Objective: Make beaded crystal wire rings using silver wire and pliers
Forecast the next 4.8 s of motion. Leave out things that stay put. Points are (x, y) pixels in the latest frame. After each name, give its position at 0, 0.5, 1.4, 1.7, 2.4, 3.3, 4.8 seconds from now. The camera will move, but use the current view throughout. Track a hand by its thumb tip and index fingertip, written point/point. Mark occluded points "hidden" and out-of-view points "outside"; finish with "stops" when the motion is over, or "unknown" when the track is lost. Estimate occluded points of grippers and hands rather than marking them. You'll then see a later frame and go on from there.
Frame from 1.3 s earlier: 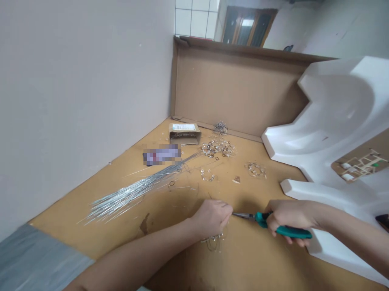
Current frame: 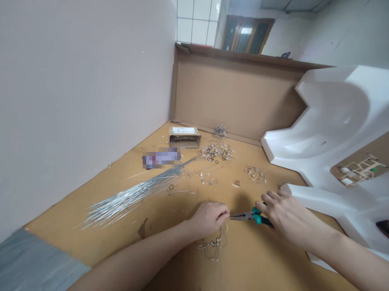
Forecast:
beaded silver wire ring: (213, 242) (212, 241) (224, 236) (223, 236) (222, 236) (232, 231) (236, 252)
left hand: (227, 215)/(228, 219) (227, 213)/(228, 217) (228, 217)/(228, 219) (228, 218)/(227, 221) (227, 212)/(225, 215) (226, 210)/(225, 214) (233, 229)/(231, 231)
right hand: (271, 216)/(266, 215) (277, 223)/(266, 217) (239, 215)/(240, 226) (234, 213)/(233, 224) (235, 213)/(233, 214) (240, 220)/(238, 217) (244, 232)/(239, 232)

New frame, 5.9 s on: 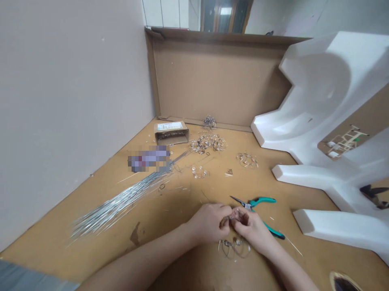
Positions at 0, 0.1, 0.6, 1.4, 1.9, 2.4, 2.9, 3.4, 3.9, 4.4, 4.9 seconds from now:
teal-handled needle-nose pliers: (252, 205) (252, 205) (252, 205) (250, 208) (253, 210) (274, 223) (262, 227) (262, 228) (262, 232) (269, 241) (269, 242)
beaded silver wire ring: (233, 240) (233, 240) (232, 242) (226, 238) (227, 241) (232, 242) (231, 243) (231, 242) (231, 246) stops
right hand: (234, 221)/(235, 224) (234, 221)/(234, 223) (230, 224)/(229, 223) (250, 224)/(248, 204) (271, 223)/(252, 202) (288, 227)/(283, 225) (279, 227)/(276, 231) (285, 235)/(276, 233) (288, 242)/(275, 235) (287, 247)/(280, 243) (284, 246)/(277, 243)

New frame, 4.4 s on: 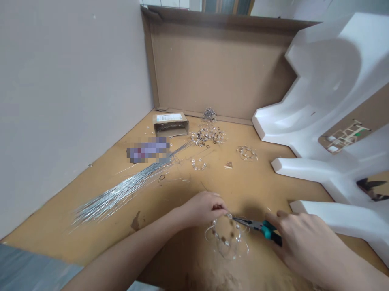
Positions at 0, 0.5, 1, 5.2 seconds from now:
teal-handled needle-nose pliers: (266, 230) (266, 230) (270, 221) hidden
beaded silver wire ring: (228, 236) (227, 235) (229, 213) (223, 200)
left hand: (227, 212)/(228, 215) (223, 212)/(224, 213) (232, 207)/(230, 203) (211, 179)/(215, 184)
right hand: (283, 234)/(276, 232) (280, 234)/(273, 232) (277, 227)/(279, 226) unknown

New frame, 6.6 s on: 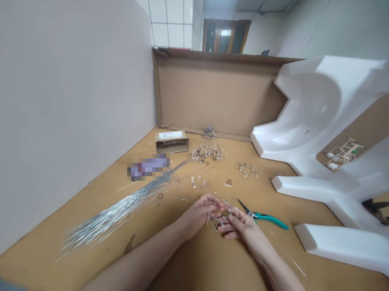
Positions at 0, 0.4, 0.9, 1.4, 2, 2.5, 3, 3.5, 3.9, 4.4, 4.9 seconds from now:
beaded silver wire ring: (222, 217) (232, 207) (226, 213) (228, 217) (230, 224) (230, 232) (228, 228) (228, 232) (233, 223) stops
left hand: (216, 204)/(219, 203) (217, 205)/(221, 197) (230, 238)/(225, 198) (226, 240)/(223, 197) (233, 250)/(222, 195) (233, 261)/(228, 202) (226, 252)/(230, 212) (236, 267)/(234, 223) (233, 252)/(234, 216) (224, 212)/(227, 211) (219, 215)/(224, 216)
right hand: (228, 213)/(222, 208) (242, 211)/(236, 197) (237, 227)/(239, 197) (224, 231)/(231, 197) (223, 238)/(232, 206) (216, 251)/(228, 209) (216, 241)/(229, 206) (219, 253)/(230, 201) (227, 233)/(227, 207) (230, 229)/(235, 201) (229, 233)/(232, 204)

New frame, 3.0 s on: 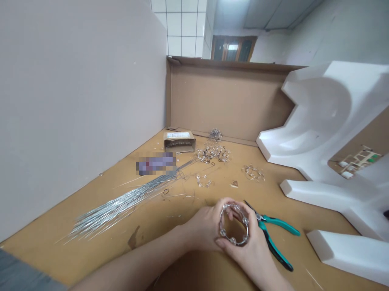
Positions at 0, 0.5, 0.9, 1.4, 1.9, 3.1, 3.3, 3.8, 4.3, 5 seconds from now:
beaded silver wire ring: (234, 224) (235, 227) (240, 217) (245, 215) (242, 219) (250, 219) (250, 219) (245, 216) (243, 225) (235, 236)
left hand: (232, 248)/(236, 207) (243, 262)/(241, 219) (240, 245)/(241, 212) (231, 204)/(233, 205) (225, 208)/(230, 211) (221, 209)/(230, 202) (229, 222)/(238, 199) (228, 205)/(234, 204) (232, 212)/(233, 208) (231, 210)/(228, 219)
right hand: (222, 236)/(236, 202) (225, 248)/(237, 197) (234, 226)/(234, 202) (237, 224)/(241, 197) (235, 230)/(239, 200) (240, 229)/(241, 206) (246, 224)/(239, 207) (253, 205)/(226, 217) (254, 204)/(224, 213) (239, 215)/(235, 217)

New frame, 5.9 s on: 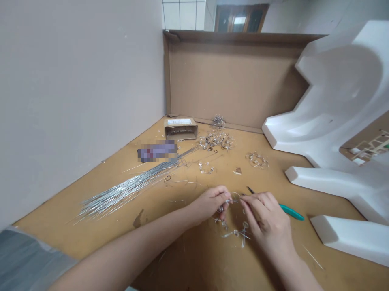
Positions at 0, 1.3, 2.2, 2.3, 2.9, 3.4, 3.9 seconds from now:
teal-handled needle-nose pliers: (279, 207) (283, 207) (256, 211) (256, 212) (258, 211) (267, 215) (267, 214)
beaded silver wire ring: (233, 218) (227, 204) (231, 208) (232, 208) (235, 209) (238, 213) (237, 214)
left hand: (232, 195)/(230, 203) (219, 182)/(220, 190) (223, 185)/(224, 192) (224, 185)/(224, 193) (224, 185)/(224, 194) (230, 190)/(231, 198) (231, 191)/(232, 194)
right hand: (245, 206)/(240, 201) (285, 222)/(281, 208) (263, 223)/(265, 208) (263, 223)/(265, 208) (270, 223)/(270, 214) (276, 229)/(275, 220) (275, 229)/(278, 216)

